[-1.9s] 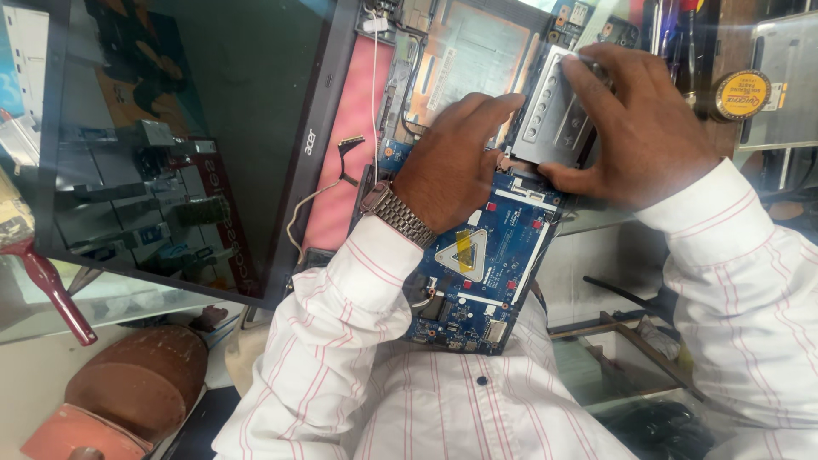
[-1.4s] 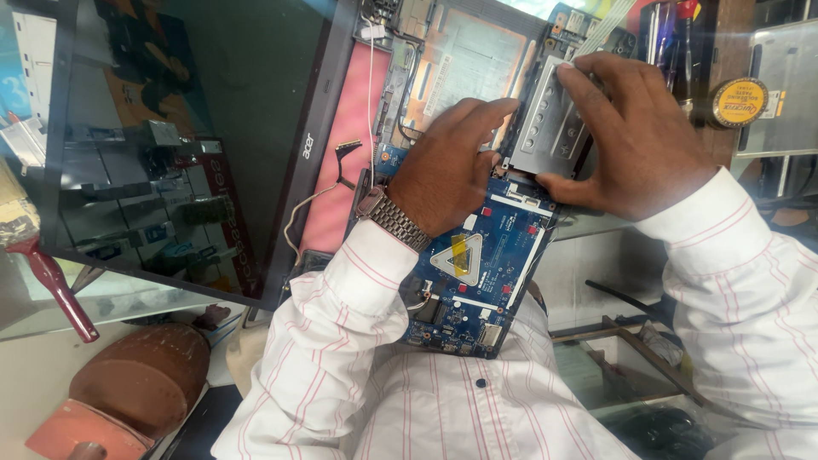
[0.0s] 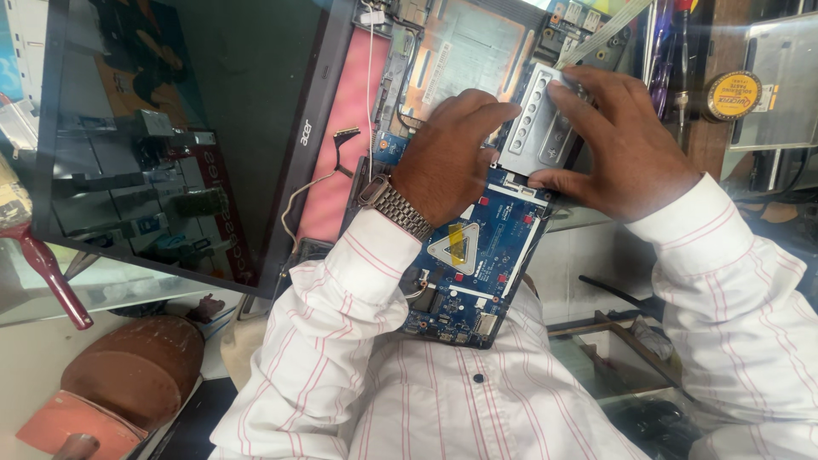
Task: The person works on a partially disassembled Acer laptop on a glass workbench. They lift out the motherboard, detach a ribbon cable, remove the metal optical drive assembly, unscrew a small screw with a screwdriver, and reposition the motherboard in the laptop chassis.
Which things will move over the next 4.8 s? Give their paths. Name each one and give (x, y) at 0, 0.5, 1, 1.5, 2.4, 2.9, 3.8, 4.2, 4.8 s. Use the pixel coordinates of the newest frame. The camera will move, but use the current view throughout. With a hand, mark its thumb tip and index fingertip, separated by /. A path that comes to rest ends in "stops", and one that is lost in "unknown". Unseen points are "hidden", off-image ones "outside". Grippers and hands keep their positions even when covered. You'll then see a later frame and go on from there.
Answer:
silver metal drive caddy: (539, 123) (540, 124) (551, 125) (569, 121) (564, 110) (549, 122) (560, 98) (541, 117) (535, 125)
left hand: (492, 155)/(514, 105) (489, 154)/(514, 105) (499, 148)/(517, 107) (517, 149)/(540, 85) (519, 148)/(545, 84) (522, 155)/(527, 85) (538, 141)/(533, 75) (499, 160)/(521, 94) (495, 170)/(509, 116)
right hand: (536, 188)/(555, 89) (541, 188)/(552, 78) (553, 185)/(560, 74) (574, 178)/(563, 102) (563, 177)/(566, 91) (562, 184)/(555, 108) (566, 156)/(560, 88) (544, 195)/(565, 108) (530, 193)/(558, 127)

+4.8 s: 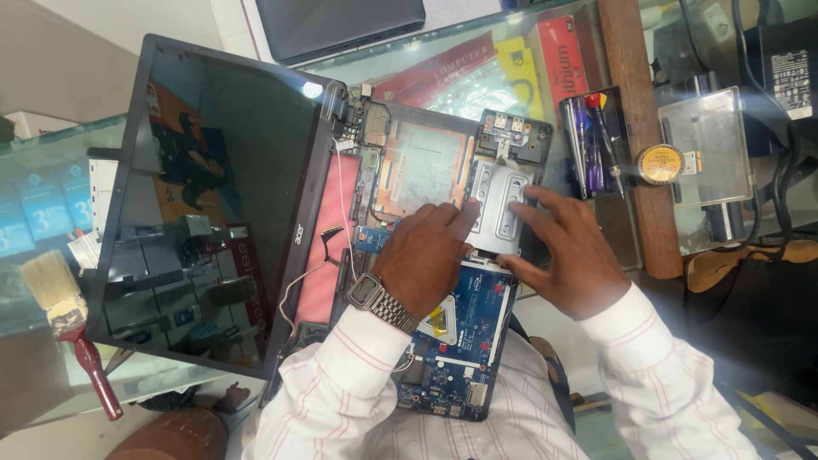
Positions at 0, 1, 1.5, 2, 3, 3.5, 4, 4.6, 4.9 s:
silver metal drive caddy: (497, 208) (499, 205) (498, 207) (500, 204) (505, 196) (510, 194) (509, 198) stops
white flat ribbon cable: (506, 151) (506, 151) (506, 151) (506, 151) (506, 151) (506, 151) (506, 151) (551, 158) (550, 159)
left hand: (467, 250)/(472, 203) (455, 230)/(465, 202) (459, 234)/(463, 201) (468, 231)/(463, 199) (474, 224)/(465, 192) (468, 214)/(472, 195) (469, 220)/(469, 194) (493, 193)/(498, 150) (491, 199)/(498, 149)
right hand: (507, 267)/(517, 208) (506, 261)/(508, 159) (505, 261)/(506, 160) (507, 256)/(515, 157) (518, 247)/(512, 148) (534, 246)/(518, 150) (521, 252)/(509, 157) (541, 179)/(552, 161) (545, 182)/(553, 171)

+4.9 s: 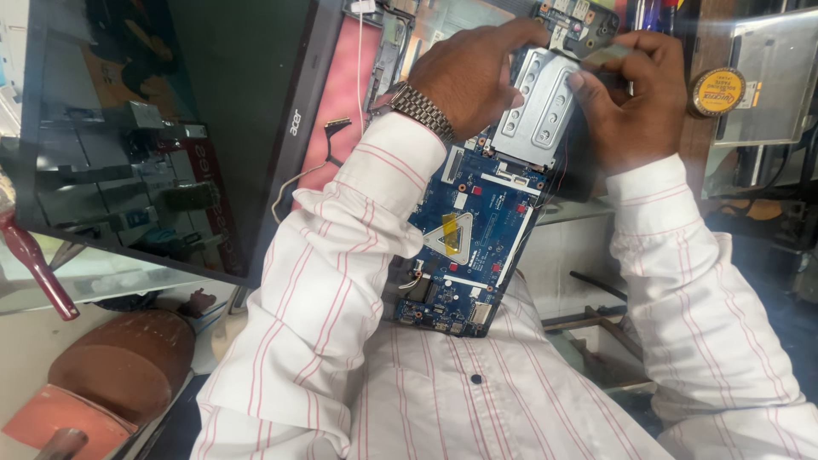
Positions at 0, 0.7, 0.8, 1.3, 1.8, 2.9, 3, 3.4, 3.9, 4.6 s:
silver metal drive caddy: (538, 107) (551, 102) (555, 103) (566, 103) (581, 84) (583, 79) (580, 83) (579, 106) (549, 118) (606, 218)
white flat ribbon cable: (598, 56) (567, 65) (560, 71) (550, 86) (550, 86) (550, 86) (550, 86) (550, 86) (550, 86) (538, 116)
left hand: (518, 99)/(540, 34) (510, 107)/(536, 43) (510, 108)/(533, 44) (509, 107)/(534, 44) (516, 100)/(529, 43) (520, 109)/(532, 48) (519, 114)/(532, 46) (521, 132)/(532, 51) (480, 152)/(470, 104) (502, 219)/(491, 210)
right hand: (578, 87)/(592, 74) (572, 98)/(580, 69) (572, 101)/(587, 69) (568, 107)/(580, 74) (562, 99)/(569, 81) (555, 103)/(563, 82) (553, 103)/(563, 83) (554, 104)/(564, 74) (566, 86)/(579, 60) (561, 112)/(520, 104)

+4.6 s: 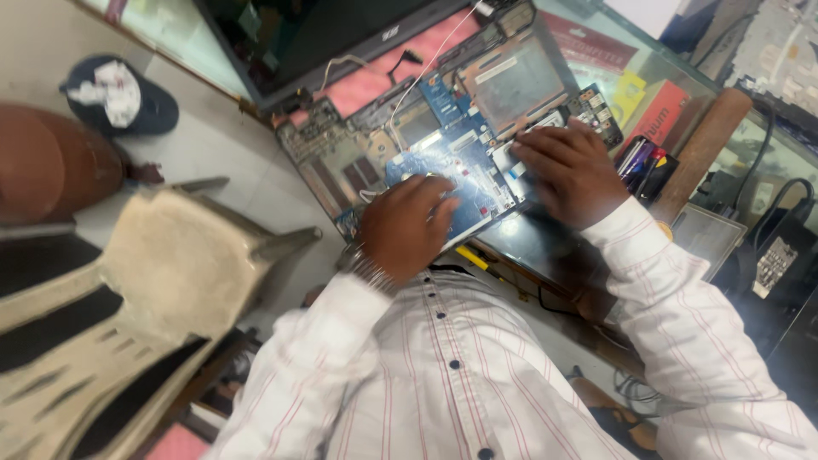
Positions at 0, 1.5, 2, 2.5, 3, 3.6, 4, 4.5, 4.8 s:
white flat ribbon cable: (521, 165) (510, 175) (508, 173) (505, 175) (504, 175) (544, 154) stops
left hand: (452, 202)/(449, 191) (486, 196)/(482, 178) (488, 196)/(483, 180) (487, 198)/(483, 182) (486, 200)/(483, 181) stops
right hand: (538, 181)/(516, 148) (532, 178)/(518, 166) (536, 176)/(518, 176) (527, 178)/(513, 176) (529, 179)/(506, 174) (526, 192)/(512, 174) (526, 200)/(506, 178) (522, 201)/(523, 175) (526, 203)/(527, 175)

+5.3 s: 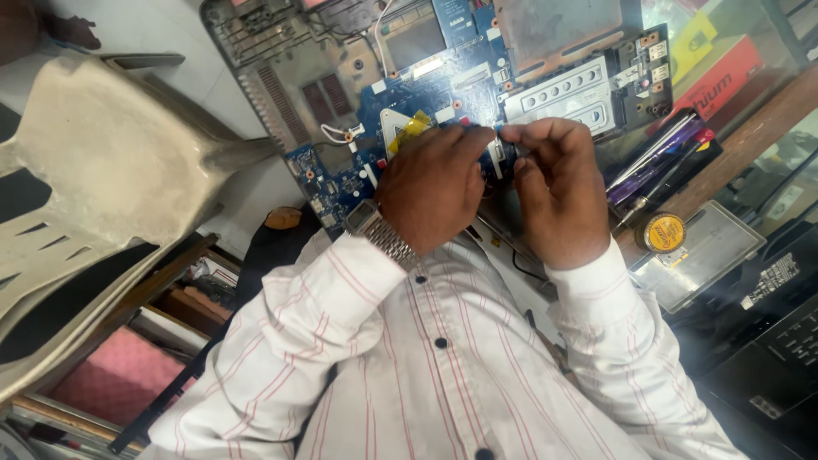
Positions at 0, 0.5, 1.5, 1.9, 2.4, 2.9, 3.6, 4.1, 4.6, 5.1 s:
left hand: (477, 167)/(489, 133) (474, 185)/(490, 129) (473, 179)/(485, 125) (481, 171)/(490, 124) (458, 187)/(483, 146) (457, 191)/(483, 158) (343, 150)/(332, 101) (429, 198)/(436, 173) (476, 193)/(473, 188) (477, 187)/(479, 181)
right hand: (526, 167)/(531, 130) (519, 162)/(524, 132) (520, 149)/(516, 130) (552, 143)/(554, 127) (521, 172)/(514, 152) (537, 163)/(533, 145) (542, 177)/(537, 158) (509, 192)/(508, 176) (505, 191)/(506, 171) (509, 185)/(508, 169)

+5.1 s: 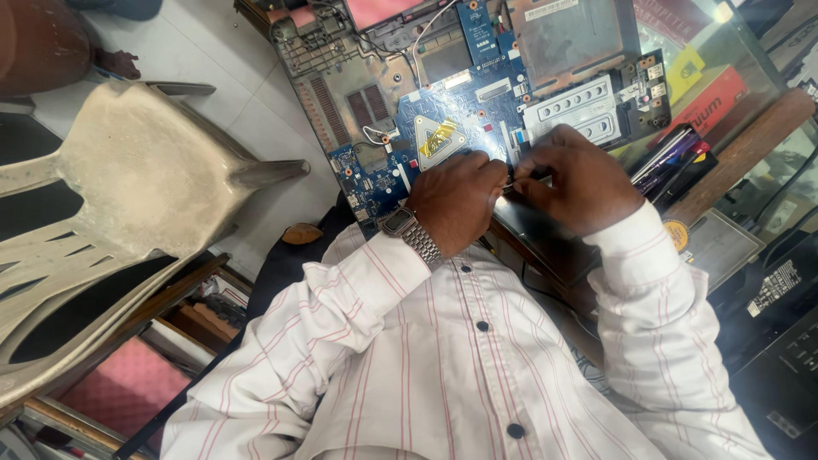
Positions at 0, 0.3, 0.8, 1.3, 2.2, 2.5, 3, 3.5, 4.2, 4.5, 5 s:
black screwdriver with red cap: (677, 176) (677, 176) (677, 176) (677, 176) (677, 176) (677, 176) (677, 176) (677, 176) (677, 176) (670, 171) outside
left hand: (496, 191)/(499, 186) (492, 215)/(498, 204) (524, 202)/(542, 176) (525, 199)/(543, 177) (517, 201)/(526, 186) (515, 202)/(521, 191) (513, 200)/(523, 187) (508, 208)/(520, 187) (550, 258)/(562, 243) (546, 263)/(557, 245) (535, 251)/(547, 229)
right hand: (526, 190)/(525, 176) (537, 180)/(530, 166) (584, 178)/(577, 160) (601, 190)/(584, 166) (572, 183)/(575, 171) (557, 197)/(549, 178) (549, 194)/(541, 175) (794, 213)/(795, 213) (651, 306)/(667, 302) (622, 187)/(661, 170) (782, 347)/(810, 333)

